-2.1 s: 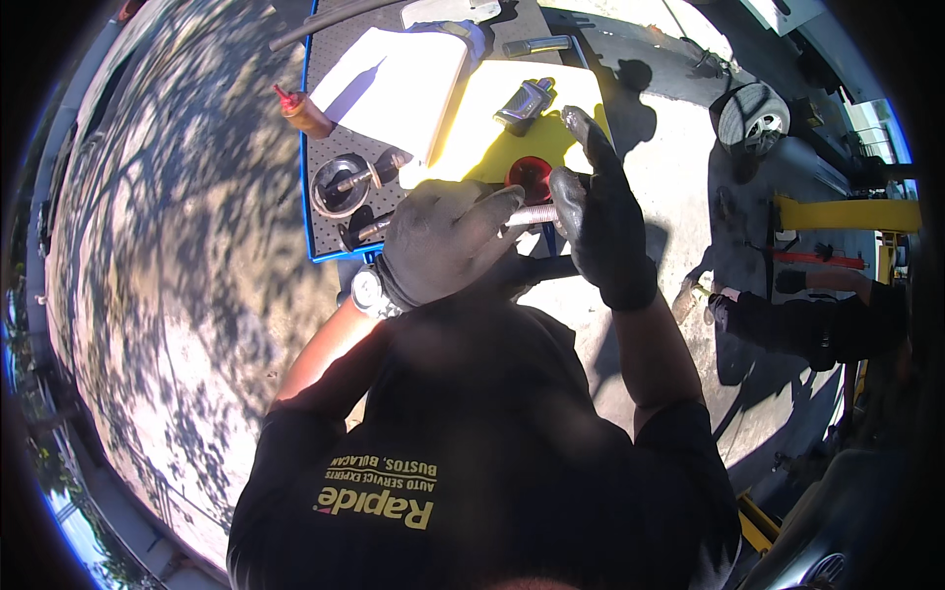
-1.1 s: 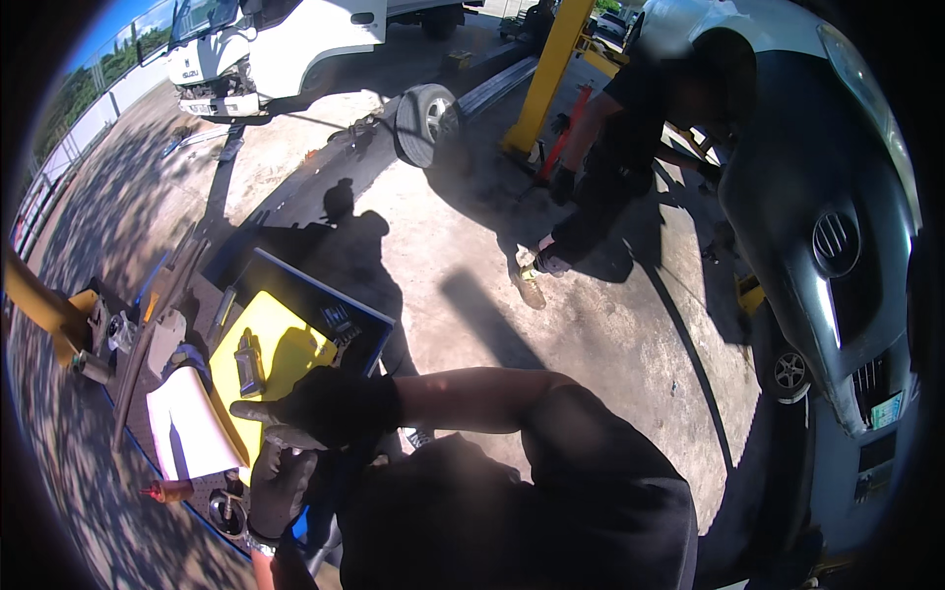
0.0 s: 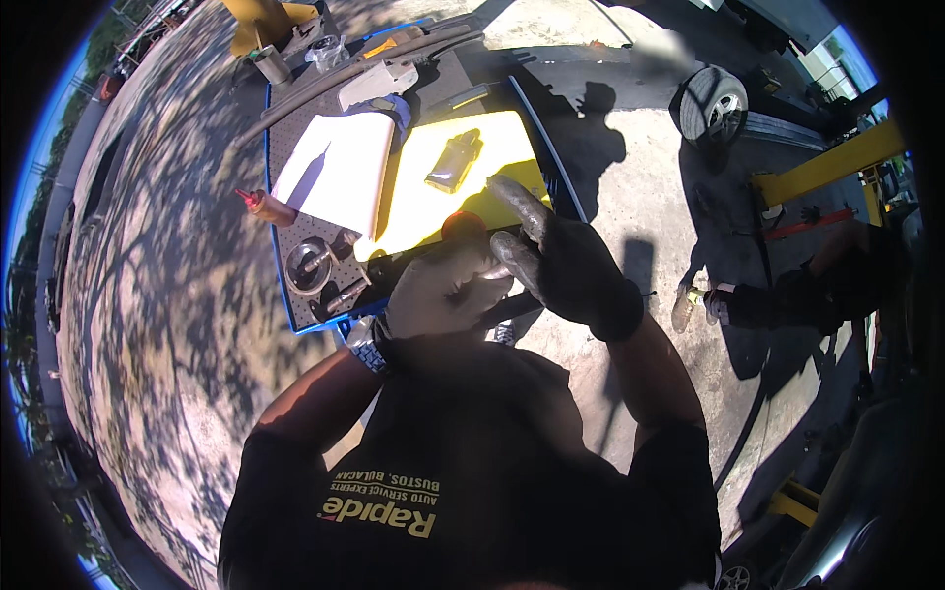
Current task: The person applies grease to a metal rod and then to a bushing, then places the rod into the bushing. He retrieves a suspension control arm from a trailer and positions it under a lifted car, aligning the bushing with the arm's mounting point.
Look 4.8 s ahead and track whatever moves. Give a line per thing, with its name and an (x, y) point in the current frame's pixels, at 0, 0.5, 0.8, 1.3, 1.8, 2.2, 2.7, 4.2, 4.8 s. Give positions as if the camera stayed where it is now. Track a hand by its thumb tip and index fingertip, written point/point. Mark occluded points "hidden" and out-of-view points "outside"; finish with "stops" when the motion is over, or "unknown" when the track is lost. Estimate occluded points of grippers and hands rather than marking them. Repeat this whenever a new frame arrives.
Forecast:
long steel bolt: (495, 271) (459, 252) (440, 234) (435, 236) (431, 241) (431, 244) (426, 238) (384, 254) (349, 249)
left hand: (496, 295)/(495, 274) (456, 261)/(469, 245) (452, 253)/(440, 238) (428, 247)/(450, 250) (436, 251)/(433, 272) (432, 258)/(423, 253) (439, 255)/(431, 249) (380, 271)/(348, 206) (358, 276)/(341, 266)
right hand: (496, 245)/(494, 187) (459, 221)/(433, 168) (438, 200)/(411, 149) (443, 206)/(402, 154) (423, 215)/(389, 175) (416, 212)/(391, 145) (436, 217)/(418, 154) (443, 257)/(415, 225) (493, 253)/(479, 223)

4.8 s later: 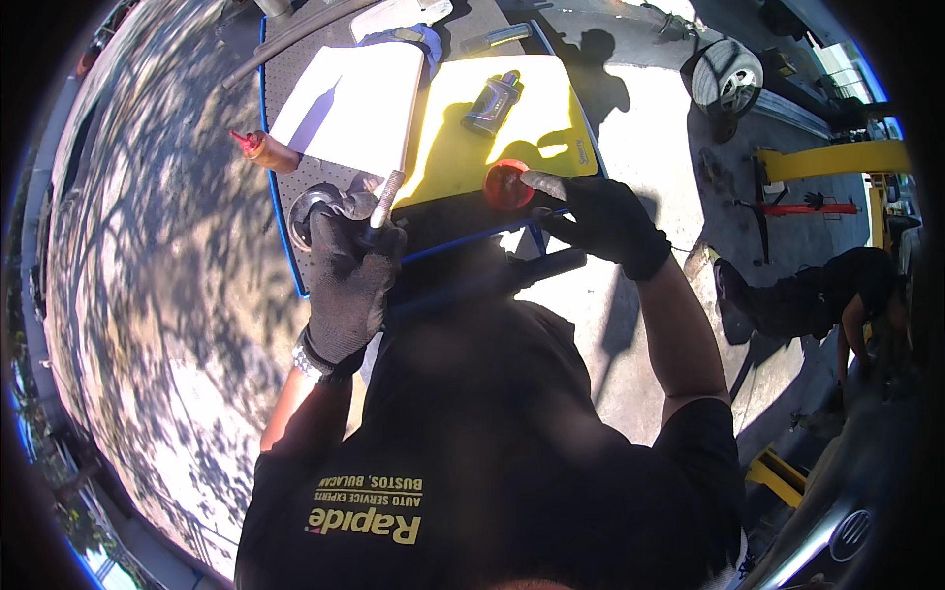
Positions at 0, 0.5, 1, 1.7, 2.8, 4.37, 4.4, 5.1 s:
long steel bolt: (385, 201) (432, 233) (466, 228) (491, 246) (423, 240) (472, 257) (468, 259) (488, 244)
left hand: (396, 234)/(375, 221) (430, 284)/(420, 254) (468, 296)/(461, 266) (469, 329)/(489, 293) (388, 280)/(413, 265) (442, 295)/(465, 269) (449, 297)/(466, 264) (422, 290)/(462, 270)
right hand: (543, 210)/(529, 176) (525, 210)/(523, 186) (523, 265)/(502, 194) (540, 243)/(497, 214) (529, 216)/(513, 161) (495, 278)/(487, 237) (495, 276)/(491, 239) (513, 232)/(518, 177)

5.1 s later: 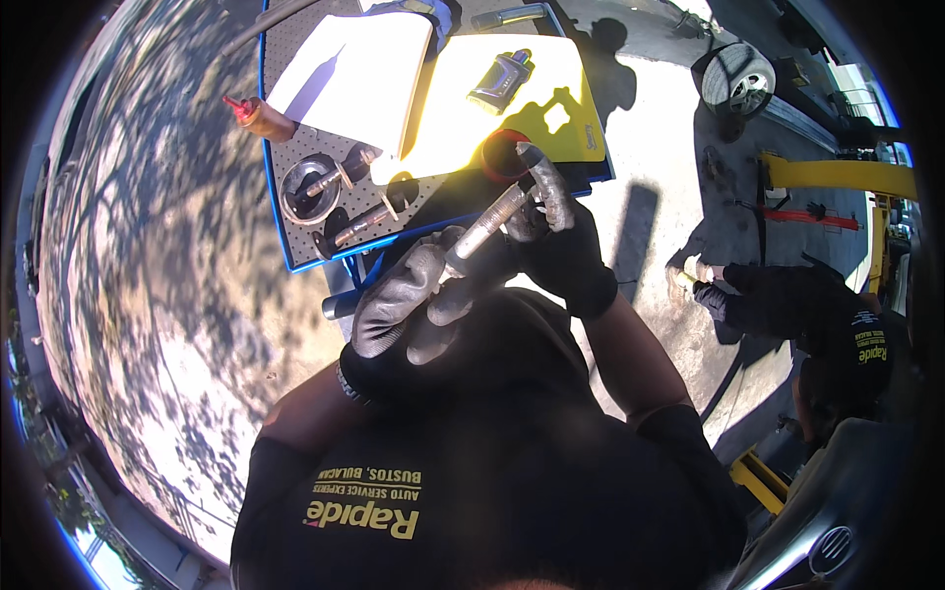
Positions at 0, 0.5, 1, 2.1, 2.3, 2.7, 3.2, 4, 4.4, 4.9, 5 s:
long steel bolt: (489, 224) (508, 251) (525, 252) (565, 260) (565, 261) (570, 264) (507, 259) (432, 274) (436, 272) (419, 258) (414, 260)
left hand: (416, 270)/(460, 250) (481, 304)/(477, 255) (511, 301)/(511, 279) (531, 339)/(524, 301) (544, 324)/(534, 279) (562, 329)/(555, 303) (485, 317)/(498, 296) (386, 322)/(399, 296) (405, 315)/(400, 297) (364, 289)/(342, 255) (359, 276)/(337, 259)
right hand: (515, 213)/(523, 157) (578, 265)/(534, 138) (548, 303)/(521, 147) (594, 244)/(572, 211) (585, 225)/(574, 222) (589, 225)/(559, 200) (519, 197)/(490, 170) (472, 237)/(456, 204) (473, 216)/(467, 188) (473, 231)/(464, 172) (470, 239)/(461, 177)

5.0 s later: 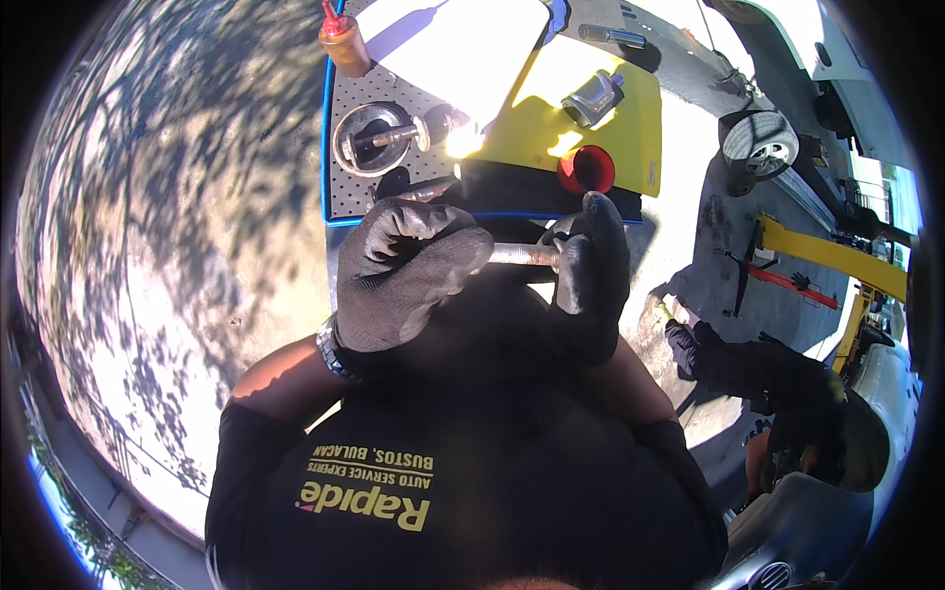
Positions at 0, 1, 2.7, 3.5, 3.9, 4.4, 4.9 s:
long steel bolt: (521, 255) (535, 233) (421, 199) hidden hidden (381, 162) (251, 203)
round metal cup: (374, 139) (374, 139) (374, 139) (374, 139) (369, 134) (363, 128) (357, 123)
left hand: (459, 257)/(436, 231) (484, 270)/(498, 218) (393, 221)/(407, 185) (423, 183)/(428, 157) (399, 170)/(416, 137) (377, 149)/(388, 126) (280, 226)/(279, 194)
right hand: (572, 248)/(582, 188) (575, 188)/(538, 153) (517, 171)/(533, 123) (544, 241)/(573, 200) (570, 249)/(600, 211) (573, 244)/(556, 199) (358, 171)/(344, 116)

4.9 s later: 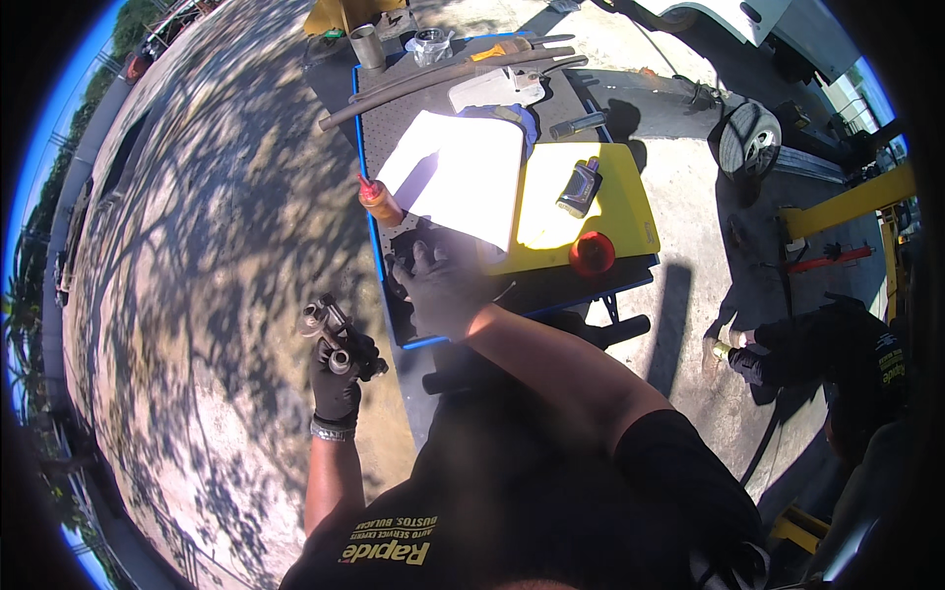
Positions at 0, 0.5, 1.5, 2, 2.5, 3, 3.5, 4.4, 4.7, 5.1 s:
long steel bolt: (334, 336) (356, 338) (572, 408) (626, 411) (745, 304) (749, 262) (730, 237) (716, 227) stops
round metal cup: (405, 263) (425, 317) (616, 385) (649, 365) (736, 265) (733, 239) (721, 224) (706, 216) (707, 218) (713, 213)
deep blue tool cart drawer: hidden hidden hidden hidden hidden (558, 219) (555, 221) (574, 218) (578, 211) (578, 211)
left hand: (363, 352)/(355, 327) (393, 359)/(390, 341) (604, 406)/(589, 399) (652, 390)/(642, 389) (743, 280)/(736, 291) (742, 240)/(739, 250) (725, 225)/(722, 236) (714, 215)/(711, 222) (715, 215)/(709, 227) (719, 210)/(715, 221)
right hand: (414, 301)/(393, 258) (421, 348)/(404, 300) (608, 206)/(598, 211) (573, 198)/(565, 206) (632, 214)/(626, 215) (552, 210)/(549, 214) (537, 186)/(530, 193) (611, 202)/(601, 204) (586, 233)/(574, 230) (595, 204)/(586, 201)

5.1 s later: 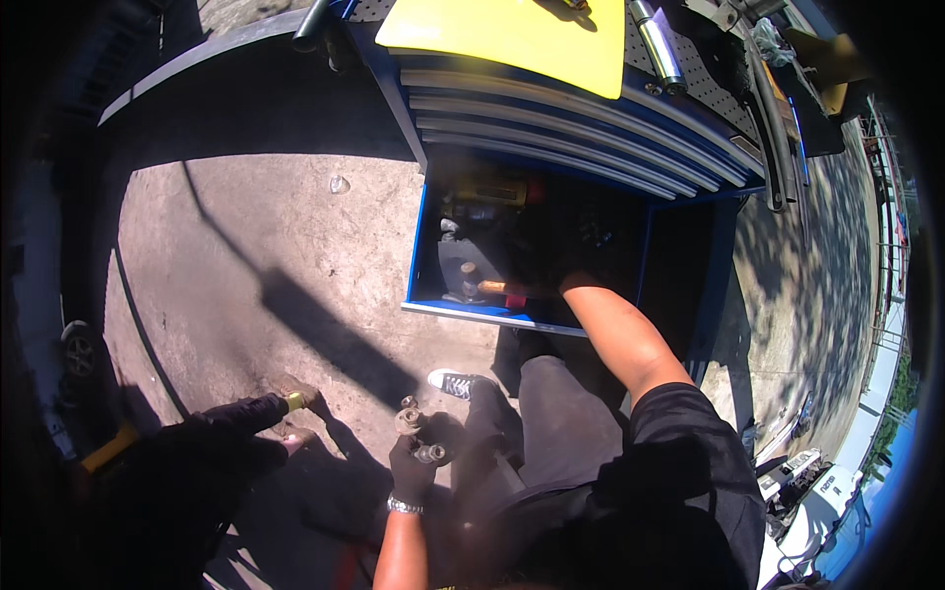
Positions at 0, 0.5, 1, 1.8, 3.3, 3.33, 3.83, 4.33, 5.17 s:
long steel bolt: (418, 434) (349, 454) (269, 414) (103, 190) (92, 231) (92, 232) (71, 301) (75, 319) hidden
round metal cup: (442, 435) (363, 420) (279, 397) hidden hidden hidden hidden hidden hidden
wooden-handled hammer: (543, 280) (610, 309) (348, 210) (283, 84) (86, 161) (84, 166) (67, 241) (64, 302) (73, 388)
left hand: (439, 445)/(427, 430) (365, 468)/(355, 463) (270, 401)/(257, 399) (107, 189)/(109, 192) (89, 229)/(91, 234) (90, 229)/(93, 233) (69, 296)/(71, 298) (72, 314)/(77, 318) (83, 421)/(84, 423)
right hand: (531, 271)/(540, 267) (608, 325)/(625, 310) (354, 219)/(363, 197) (277, 90)/(298, 78) (86, 164)/(91, 159) (85, 169)/(89, 164) (75, 235)/(78, 231) (63, 291)/(65, 290) (69, 380)/(70, 377)

